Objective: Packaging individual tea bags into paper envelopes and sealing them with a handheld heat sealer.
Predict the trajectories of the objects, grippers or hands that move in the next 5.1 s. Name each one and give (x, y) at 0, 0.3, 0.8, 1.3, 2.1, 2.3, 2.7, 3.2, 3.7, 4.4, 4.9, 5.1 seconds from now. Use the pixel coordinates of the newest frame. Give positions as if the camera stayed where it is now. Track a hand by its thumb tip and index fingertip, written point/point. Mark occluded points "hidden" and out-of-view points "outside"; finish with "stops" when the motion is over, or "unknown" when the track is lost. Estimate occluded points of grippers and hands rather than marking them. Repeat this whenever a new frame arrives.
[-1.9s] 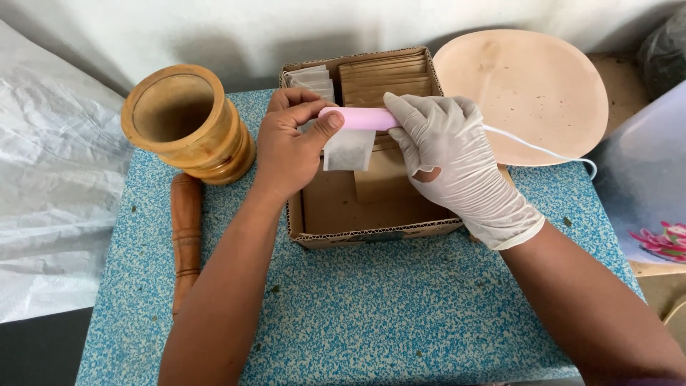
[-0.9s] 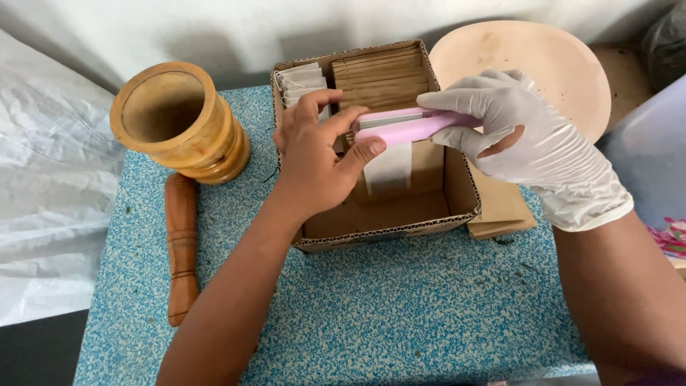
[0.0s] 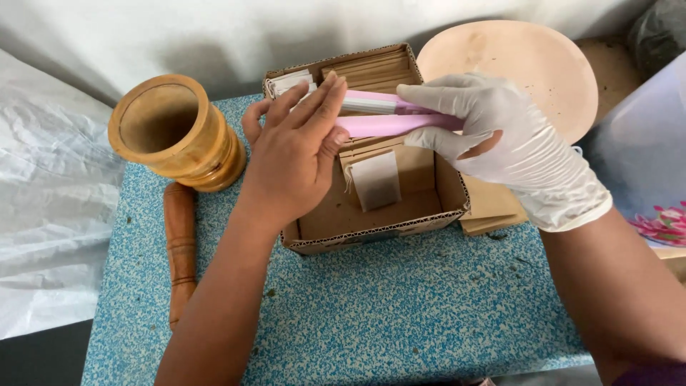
pink handheld heat sealer: (399, 118) (399, 119) (555, 125) (601, 204) (596, 228) stops
brown paper envelope: (489, 197) (489, 197) (489, 197) (489, 197) (489, 197) (489, 197) (493, 202) (508, 195) (529, 69) (308, 114) (320, 76) (329, 61)
left hand: (338, 130)/(343, 83) (338, 134)/(346, 91) (478, 113)/(503, 80) (558, 182)/(583, 150) (501, 179)/(512, 176) (494, 175)/(504, 170) (486, 183)/(499, 167) (497, 198)/(522, 156) (506, 106)/(443, 4) (302, 116)/(293, 65) (319, 87)/(284, 67) (312, 86)/(277, 63)
right hand: (414, 131)/(404, 91) (419, 128)/(408, 93) (561, 150)/(579, 105) (615, 224)/(628, 193) (494, 223)/(518, 195) (484, 218)/(511, 198) (506, 202)/(511, 183) (535, 180)/(526, 167) (583, 87)/(607, 42) (348, 102)/outside (354, 109)/(356, 38) (368, 86)/(378, 28)

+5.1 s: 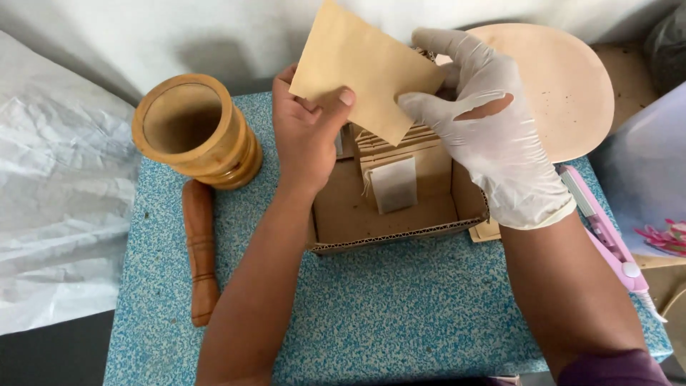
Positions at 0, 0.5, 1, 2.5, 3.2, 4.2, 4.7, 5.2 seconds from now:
brown paper envelope: (366, 71) (381, 98) (397, 122) (386, 127) (386, 130) (380, 112) (381, 119) (384, 127)
left hand: (346, 94)/(310, 68) (364, 115)/(293, 39) (407, 165)/(388, 70) (414, 164)/(376, 77) (414, 167)/(379, 83) (400, 157)/(373, 70) (405, 157)/(392, 104) (401, 163)/(388, 106)
right hand: (404, 97)/(415, 39) (419, 103)/(415, 40) (413, 110)/(412, 34) (415, 113)/(400, 40) (420, 114)/(411, 48) (399, 105)/(389, 62) (394, 109)/(380, 76) (395, 107)/(373, 91)

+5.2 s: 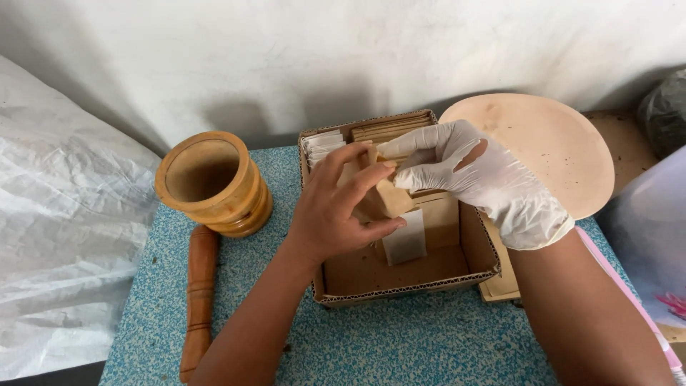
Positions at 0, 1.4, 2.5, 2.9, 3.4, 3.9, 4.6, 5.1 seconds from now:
brown paper envelope: (386, 187) (381, 184) (374, 184) (383, 176) (378, 169) (378, 168) (373, 160) (373, 165)
left hand: (404, 220)/(390, 167) (391, 209)/(377, 148) (393, 207)/(371, 142) (391, 211)/(366, 133) (391, 207)/(360, 137) (400, 212)/(359, 133) (387, 200)/(344, 129) (391, 203)/(356, 139)
right hand: (396, 168)/(377, 153) (421, 162)/(392, 126) (412, 177)/(384, 104) (400, 158)/(402, 103) (399, 178)/(384, 98) (389, 168)/(389, 99) (386, 162)/(400, 96) (392, 184)/(383, 93)

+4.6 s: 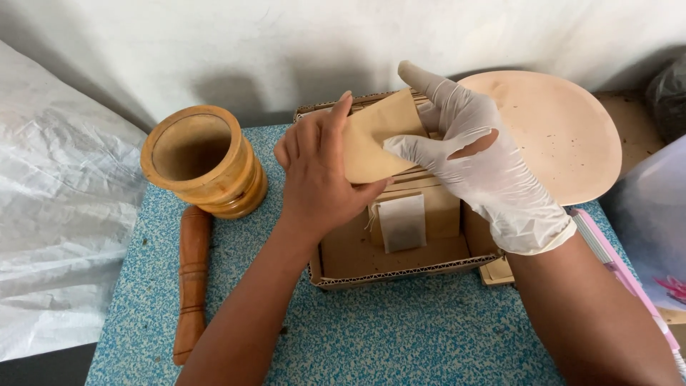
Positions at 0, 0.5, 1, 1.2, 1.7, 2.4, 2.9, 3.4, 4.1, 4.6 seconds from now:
brown paper envelope: (376, 137) (376, 143) (371, 144) (369, 142) (364, 149) (360, 158) (367, 164) (365, 165) (357, 158) (356, 157)
left hand: (389, 181)/(346, 103) (393, 184)/(358, 114) (397, 187)/(356, 111) (395, 183)/(352, 107) (398, 188)/(344, 100) (403, 197)/(360, 116) (400, 214)/(363, 113) (399, 214)/(364, 117) (390, 211)/(363, 113) (391, 209)/(360, 112)
right hand: (391, 139)/(407, 67) (396, 163)/(389, 63) (401, 140)/(409, 53) (386, 145)/(405, 51) (400, 136)/(387, 74) (401, 163)/(381, 78) (395, 214)/(391, 102) (412, 166)/(382, 117) (395, 213)/(416, 192) (394, 191)/(417, 189)

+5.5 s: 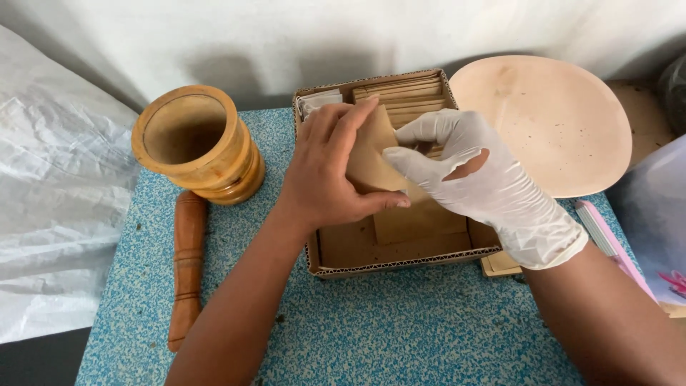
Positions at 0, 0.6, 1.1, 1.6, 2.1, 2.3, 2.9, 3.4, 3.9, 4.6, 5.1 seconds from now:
white tea bag: (411, 197) (415, 186) (410, 188) (410, 187) (412, 180) (415, 149) (421, 115) (413, 113) (391, 111) (387, 113) (380, 117)
left hand: (410, 207)/(374, 105) (409, 186)/(390, 129) (401, 187)/(369, 140) (401, 181)/(383, 132) (402, 185)/(365, 109) (402, 184)/(363, 106) (393, 178)/(361, 104) (400, 189)/(367, 104) (401, 181)/(361, 98) (400, 180)/(355, 95) (399, 177)/(354, 94)
right hand: (392, 150)/(403, 172) (390, 139)/(399, 157) (388, 145)/(391, 158) (389, 143)/(392, 161) (402, 134)/(407, 162) (416, 122)/(409, 125) (423, 115)/(443, 77) (413, 118)/(433, 82) (405, 118)/(396, 100) (405, 125)/(404, 109) (383, 119)/(390, 111)

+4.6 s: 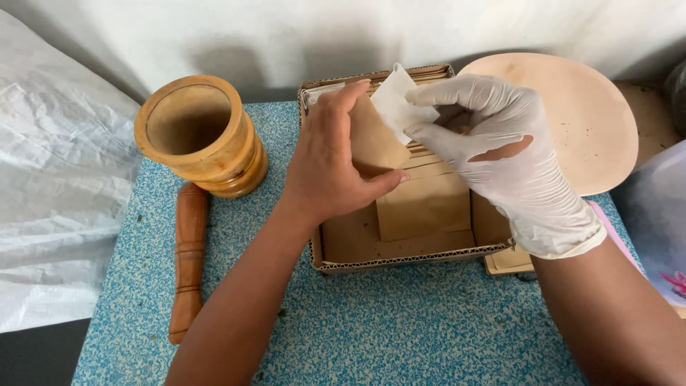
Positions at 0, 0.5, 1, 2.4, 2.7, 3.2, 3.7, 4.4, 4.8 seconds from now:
white tea bag: (401, 105) (393, 109) (387, 113) hidden hidden hidden hidden hidden hidden
brown paper envelope: (372, 139) (373, 138) (372, 140) (385, 135) (383, 134) (383, 131) (379, 129) stops
left hand: (406, 176)/(364, 87) (405, 172)/(363, 87) (406, 178)/(366, 87) (403, 177)/(374, 98) (405, 178)/(375, 98) (398, 168)/(368, 101) (404, 173)/(358, 106) stops
right hand: (415, 119)/(414, 103) (392, 112)/(400, 105) (405, 140)/(391, 121) (400, 142)/(416, 60) (399, 141)/(413, 59) (398, 136)/(419, 64) (402, 132)/(429, 50) (392, 136)/(421, 56) (394, 138)/(417, 56)

